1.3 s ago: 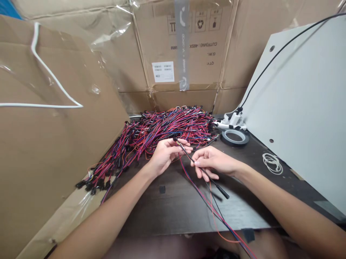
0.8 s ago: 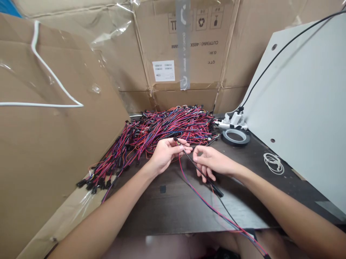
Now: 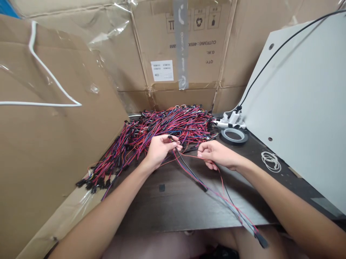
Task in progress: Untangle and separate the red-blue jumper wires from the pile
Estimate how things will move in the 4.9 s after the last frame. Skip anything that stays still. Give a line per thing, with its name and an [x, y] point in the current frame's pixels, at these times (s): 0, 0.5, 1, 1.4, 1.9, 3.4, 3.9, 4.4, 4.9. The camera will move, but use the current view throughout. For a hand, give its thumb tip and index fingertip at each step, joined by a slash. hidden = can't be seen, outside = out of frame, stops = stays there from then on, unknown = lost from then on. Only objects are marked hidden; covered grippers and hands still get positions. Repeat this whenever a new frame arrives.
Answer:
red-blue wire harness with black sleeve: [207, 187] [206, 175] [201, 181] [205, 177] [206, 176] [206, 182] [206, 184] [198, 195] [195, 197]
left hand: [181, 144]/[178, 140] [173, 141]/[172, 138] [173, 141]/[172, 138] [174, 141]/[173, 138] [173, 142]/[172, 139] [172, 135]/[180, 141] [178, 153]/[183, 141] [178, 153]/[180, 142] [180, 149]/[179, 146]
right hand: [196, 157]/[200, 158] [198, 164]/[203, 160] [199, 168]/[207, 159] [199, 167]/[210, 158] [195, 154]/[205, 157] [194, 171]/[197, 167] [205, 170]/[205, 172] [204, 155]/[208, 154] [201, 147]/[206, 150]

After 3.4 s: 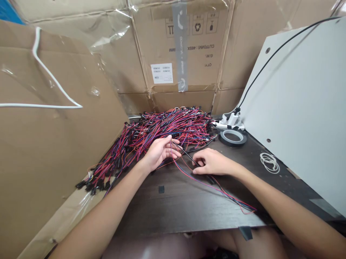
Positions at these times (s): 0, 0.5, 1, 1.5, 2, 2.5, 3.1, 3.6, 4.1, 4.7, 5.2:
red-blue wire harness with black sleeve: [205, 183] [205, 185] [197, 196] [194, 199] [197, 201] [206, 192] [198, 175] [188, 145] [182, 137] [179, 158] [169, 178]
left hand: [172, 136]/[180, 143] [178, 154]/[183, 142] [177, 154]/[180, 144] [180, 150]/[178, 147] [181, 154]/[181, 142] [179, 145]/[181, 140] [161, 135]/[163, 137] [156, 134]/[155, 132] [163, 134]/[159, 134] [159, 159]/[151, 160] [197, 165]/[194, 164]
right hand: [194, 172]/[196, 168] [204, 171]/[204, 173] [203, 156]/[207, 155] [200, 148]/[206, 151] [202, 147]/[199, 150] [198, 154]/[196, 155] [193, 154]/[191, 156] [207, 157]/[205, 157] [217, 139]/[217, 143] [212, 153]/[210, 155] [201, 150]/[190, 155]

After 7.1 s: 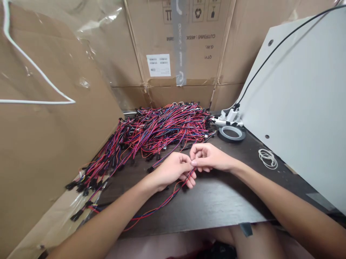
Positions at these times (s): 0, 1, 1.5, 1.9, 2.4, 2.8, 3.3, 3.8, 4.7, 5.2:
red-blue wire harness with black sleeve: [159, 204] [160, 179] [166, 168] [183, 152] [184, 154] [185, 154] [182, 153] [184, 152] [188, 151] [188, 152]
left hand: [198, 167]/[195, 170] [190, 159]/[190, 161] [185, 158]/[184, 161] [181, 157]/[179, 155] [183, 161]/[175, 163] [182, 158]/[175, 164] [170, 158]/[163, 163] [172, 152]/[164, 157] [174, 159]/[167, 163] [174, 172]/[165, 172]
right hand: [191, 165]/[193, 161] [202, 146]/[204, 145] [205, 143]/[208, 144] [220, 129]/[223, 132] [221, 129]/[224, 131] [221, 128]/[224, 131] [222, 131]/[226, 133] [228, 128]/[230, 128] [231, 126]/[232, 123] [227, 129]/[226, 124]

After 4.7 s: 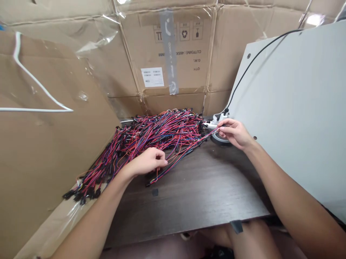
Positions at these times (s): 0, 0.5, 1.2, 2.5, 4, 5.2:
red-blue wire harness with black sleeve: [181, 155] [181, 156] [164, 169] [170, 169] [165, 166] [156, 175]
left hand: [169, 164]/[162, 168] [168, 176]/[160, 177] [204, 154]/[204, 155] [197, 159]/[188, 158] [189, 159]/[189, 159] [193, 159]/[193, 167]
right hand: [219, 130]/[220, 127] [216, 133]/[216, 128] [200, 146]/[204, 152] [205, 144]/[207, 146] [198, 156]/[198, 158] [193, 157]/[196, 157]

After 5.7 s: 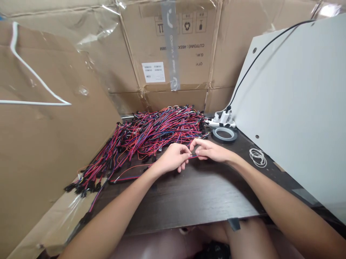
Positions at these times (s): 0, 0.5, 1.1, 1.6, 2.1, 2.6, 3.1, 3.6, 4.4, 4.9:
red-blue wire harness with black sleeve: [154, 170] [153, 169] [152, 169] [155, 171] [155, 170] [166, 156] [179, 149] [182, 149] [188, 159] [188, 160]
left hand: [190, 156]/[191, 159] [190, 155]/[191, 159] [191, 156]/[191, 161] [190, 157]/[192, 160] [190, 157]/[193, 160] [186, 153]/[184, 156] [177, 150]/[176, 152] [173, 148]/[172, 150] [185, 164]/[185, 164] [189, 161]/[189, 167]
right hand: [195, 154]/[192, 152] [194, 154]/[198, 154] [194, 153]/[198, 155] [195, 157]/[198, 163] [195, 155]/[192, 161] [202, 146]/[199, 151] [215, 138]/[214, 142] [219, 134]/[220, 138] stops

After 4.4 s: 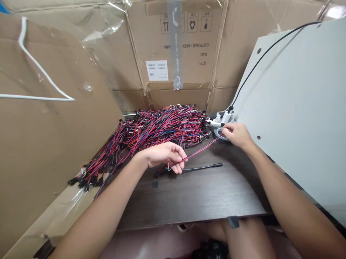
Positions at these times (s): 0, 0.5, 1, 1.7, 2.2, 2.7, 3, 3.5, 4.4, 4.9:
red-blue wire harness with black sleeve: [189, 157] [189, 158] [170, 171] [167, 173] [166, 175] [169, 174] [160, 175] [160, 176] [161, 180] [161, 181]
left hand: [186, 161]/[186, 162] [191, 158]/[190, 165] [196, 158]/[196, 161] [187, 164]/[180, 168] [176, 154]/[169, 159] [186, 157]/[181, 162] [195, 159]/[191, 168] [195, 159]/[193, 164] [195, 155]/[195, 162] [195, 160]/[195, 164]
right hand: [224, 130]/[224, 136] [222, 131]/[223, 136] [200, 143]/[202, 150] [201, 159]/[200, 163] [200, 158]/[200, 163] [203, 158]/[195, 160] [207, 161]/[195, 161] [202, 160]/[192, 158] [194, 155]/[194, 156] [192, 152]/[194, 154]

